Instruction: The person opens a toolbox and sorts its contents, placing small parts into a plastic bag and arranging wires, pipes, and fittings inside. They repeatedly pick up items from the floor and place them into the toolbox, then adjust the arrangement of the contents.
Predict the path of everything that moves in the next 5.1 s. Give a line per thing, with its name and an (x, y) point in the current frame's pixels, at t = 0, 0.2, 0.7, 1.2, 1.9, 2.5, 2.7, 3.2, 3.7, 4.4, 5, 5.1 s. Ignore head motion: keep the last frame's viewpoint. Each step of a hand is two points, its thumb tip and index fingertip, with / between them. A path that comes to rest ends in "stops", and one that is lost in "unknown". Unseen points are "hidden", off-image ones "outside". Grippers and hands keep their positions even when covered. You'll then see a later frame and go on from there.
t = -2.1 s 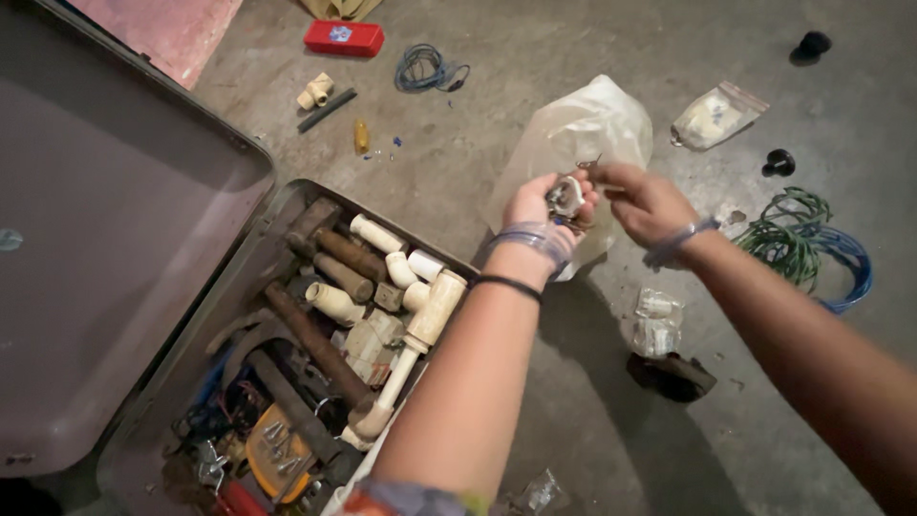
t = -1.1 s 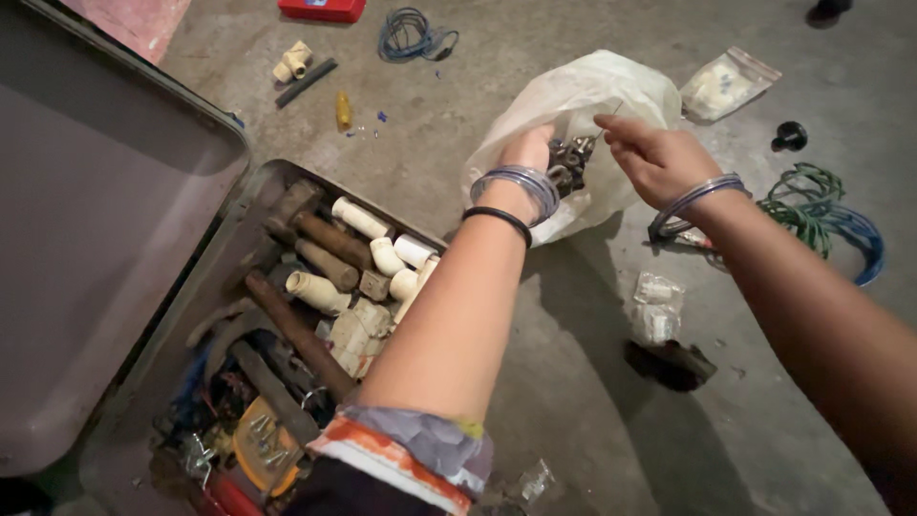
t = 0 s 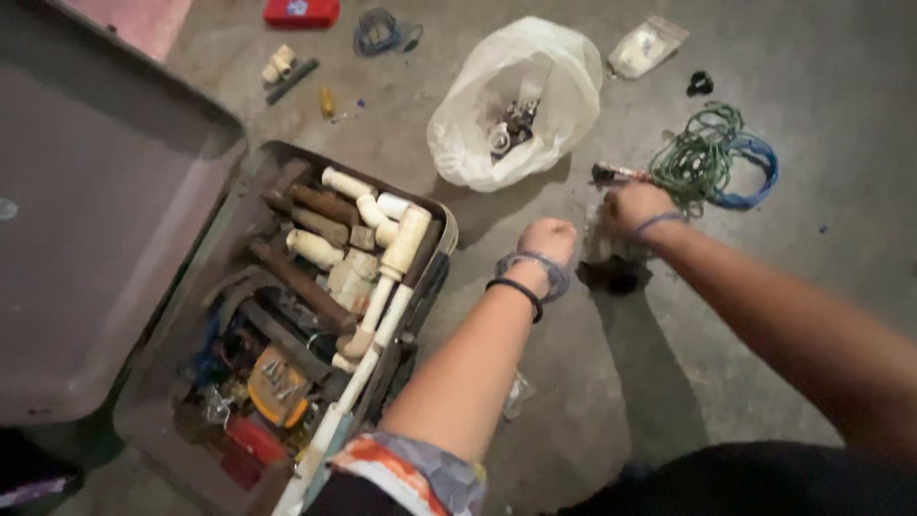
small clear plastic packet: (602, 218) (588, 202) (545, 154) (492, 139) (492, 139) (492, 139) (492, 139) (492, 139) hidden hidden hidden hidden
left hand: (570, 232)/(572, 235) (565, 237)/(567, 235) (543, 166)/(544, 175) (538, 169)/(543, 174) (575, 257)/(552, 236) (514, 181)/(485, 164) (522, 192)/(510, 173) (536, 189)/(520, 172) (532, 188)/(527, 173) (531, 371)/(527, 350) (522, 157)/(517, 155) (541, 162)/(535, 158)
right hand: (607, 221)/(616, 217) (601, 230)/(596, 213) (559, 149)/(556, 150) (565, 176)/(555, 159) (599, 255)/(599, 249) (581, 180)/(568, 157) (588, 183)/(572, 162) (578, 186)/(543, 149) (575, 204)/(547, 190) (559, 275)/(531, 272) (593, 181)/(574, 175) (600, 171)/(584, 165)

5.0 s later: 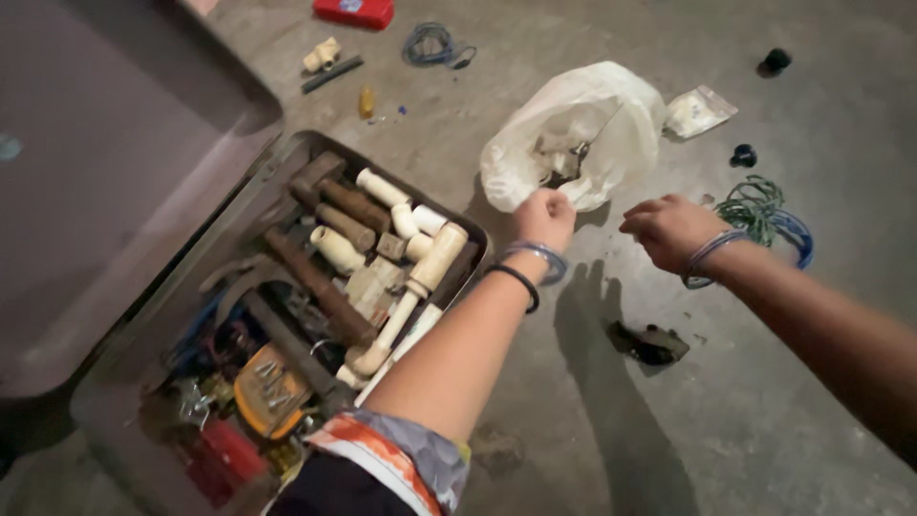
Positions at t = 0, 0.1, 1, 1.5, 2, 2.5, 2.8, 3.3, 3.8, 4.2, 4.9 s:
white plastic bag: (573, 136) (573, 136) (573, 136) (573, 136) (549, 121) (580, 147) (614, 157) (604, 129) (152, 141) (176, 138) (181, 226)
zip pouch of white parts: (698, 112) (698, 112) (698, 112) (684, 150) (547, 119) hidden hidden hidden hidden hidden hidden
left hand: (570, 204)/(563, 200) (589, 211)/(582, 206) (686, 180)/(677, 150) (621, 153)/(618, 134) (509, 141)/(460, 109) (517, 165)/(503, 153) (506, 135)/(507, 123) (478, 42)/(484, 33) (186, 373)/outside (45, 256)/(18, 206) outside/(28, 236)
right hand: (643, 240)/(623, 231) (650, 230)/(633, 221) (698, 186)/(680, 114) (698, 174)/(693, 165) (595, 128)/(577, 109) (622, 146)/(629, 144) (698, 151)/(697, 139) (566, 149)/(581, 65) unknown

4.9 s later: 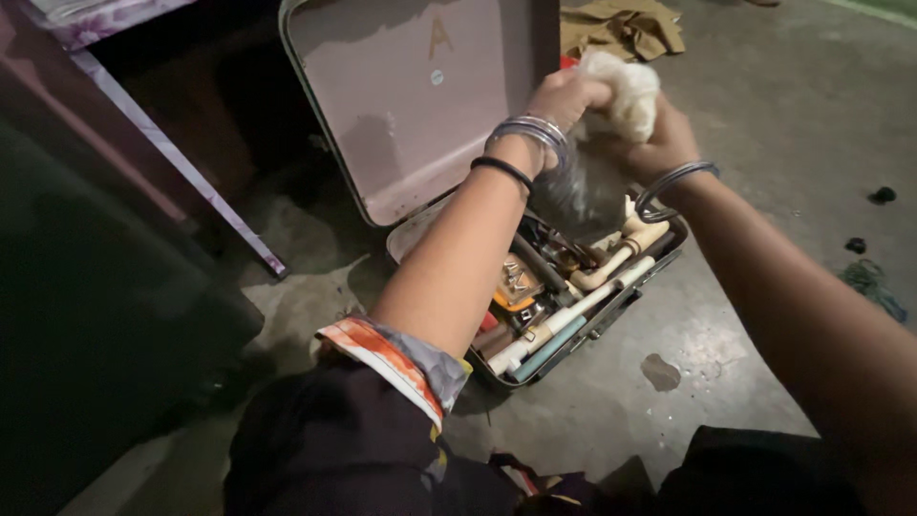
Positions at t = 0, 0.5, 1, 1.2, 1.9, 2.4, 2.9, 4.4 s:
white plastic bag: (602, 129) (610, 128) (608, 135) (598, 153) (596, 158) (580, 166) (567, 131) (566, 149)
left hand: (606, 100)/(610, 87) (586, 135)/(585, 136) (619, 135)/(580, 143) (618, 122)/(592, 132) (581, 127)/(581, 129) (571, 136)/(558, 136) (574, 111)/(559, 126) (568, 149)/(541, 132)
right hand: (594, 142)/(610, 95) (634, 106)/(633, 96) (633, 126)/(660, 93) (625, 123)/(615, 119) (615, 147)/(597, 147) (606, 135)/(574, 143) (596, 120)/(577, 120) (578, 136)/(583, 142)

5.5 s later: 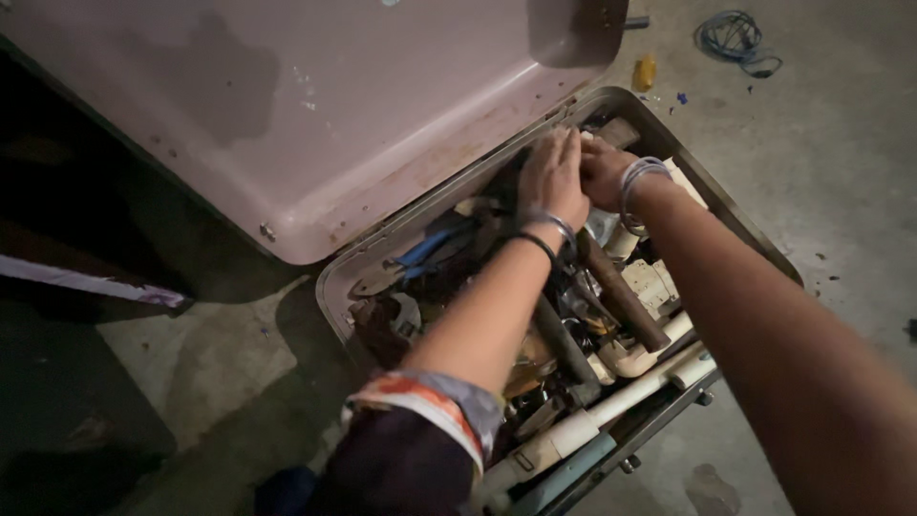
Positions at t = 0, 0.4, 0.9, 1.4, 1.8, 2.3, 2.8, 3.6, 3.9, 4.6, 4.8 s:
white plastic bag: (585, 165) (566, 152) (574, 155) (589, 174) stops
left hand: (573, 176)/(576, 120) (579, 216)/(558, 147) (577, 229)/(562, 152) (584, 251)/(551, 191) (598, 291)/(553, 235) (639, 310)/(572, 242) (713, 408)/(622, 305) (844, 420)/(769, 340) (883, 433)/(808, 376) outside outside
right hand: (570, 194)/(563, 153) (575, 202)/(565, 151) (576, 213)/(570, 152) (594, 241)/(595, 184) (605, 290)/(624, 230) (711, 335)/(736, 237) outside outside outside outside outside

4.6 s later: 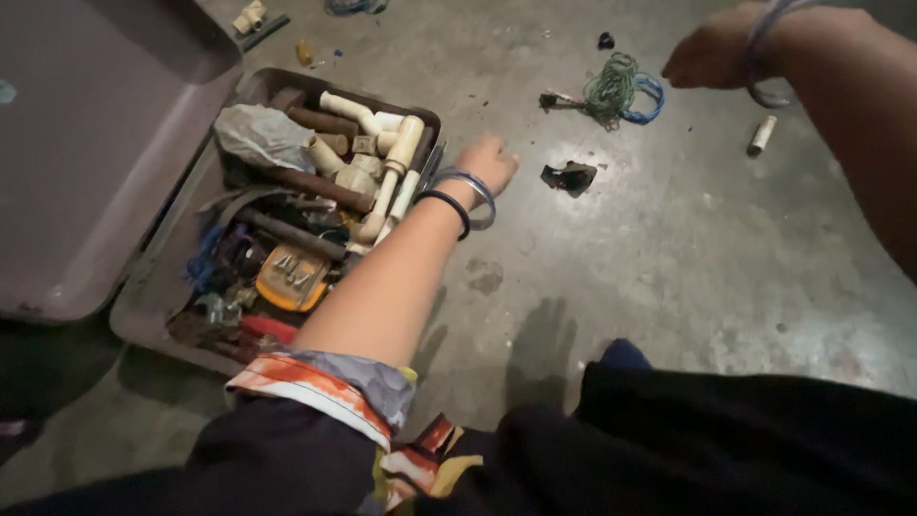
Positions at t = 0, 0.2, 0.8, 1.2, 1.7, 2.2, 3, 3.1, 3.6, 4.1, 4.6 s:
green wire coil: (612, 90) (612, 90) (612, 90) (612, 90) (593, 135) (522, 138) (529, 119) (530, 117) (522, 102) (379, 107) (196, 233)
blue wire coil: (642, 99) (642, 99) (642, 99) (638, 115) (634, 136) (597, 88) (526, 96) (532, 98) (521, 89) (369, 102) (183, 231)
left hand: (516, 158)/(501, 147) (551, 148)/(537, 134) (606, 116)/(597, 101) (617, 104)/(603, 65) (598, 126)/(595, 113) (525, 112)/(519, 111) (538, 58)/(542, 70) (545, 69)/(542, 74) (518, 80)/(515, 79) (341, 93)/(346, 91) (174, 235)/(133, 245)
right hand: (678, 75)/(677, 59) (712, 60)/(711, 44) (652, 86)/(636, 58) (646, 97)/(630, 53) (645, 106)/(640, 96) (599, 76)/(590, 86) (552, 80)/(547, 59) (549, 74)/(546, 55) (526, 60)/(532, 64) (364, 74)/(376, 59) (183, 219)/(164, 178)

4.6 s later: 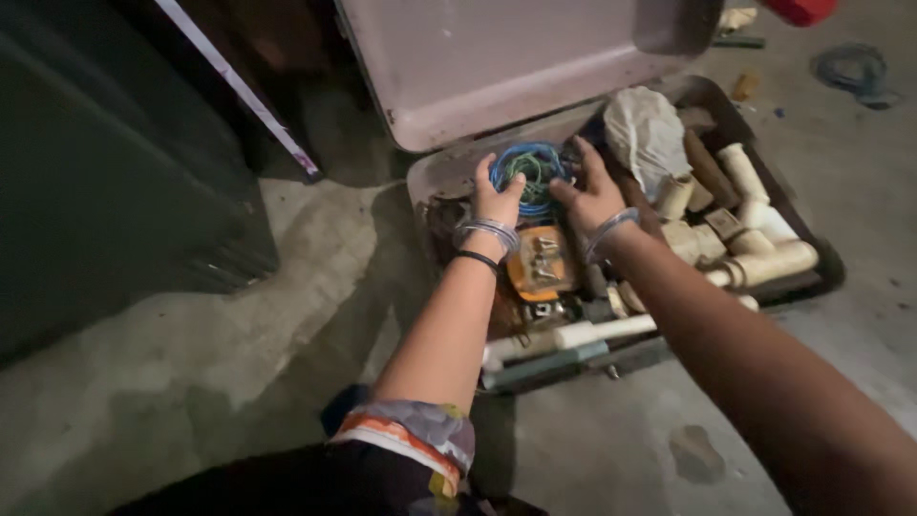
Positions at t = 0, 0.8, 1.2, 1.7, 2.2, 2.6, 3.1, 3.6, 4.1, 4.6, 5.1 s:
green wire coil: (529, 179) (514, 208) (513, 205) (512, 200) (524, 214) stops
blue wire coil: (529, 175) (512, 198) (512, 197) (513, 193) (524, 214) stops
left hand: (523, 175)/(492, 153) (514, 231)/(504, 185) (509, 219)/(499, 180) (524, 215)/(503, 177) (645, 215)/(627, 160) (840, 242)/(808, 177) outside/(915, 181) outside outside outside outside
right hand: (553, 183)/(573, 138) (528, 228)/(526, 196) (529, 224)/(530, 188) (535, 229)/(546, 200) (687, 202)/(712, 167) (876, 200)/outside outside outside outside outside outside

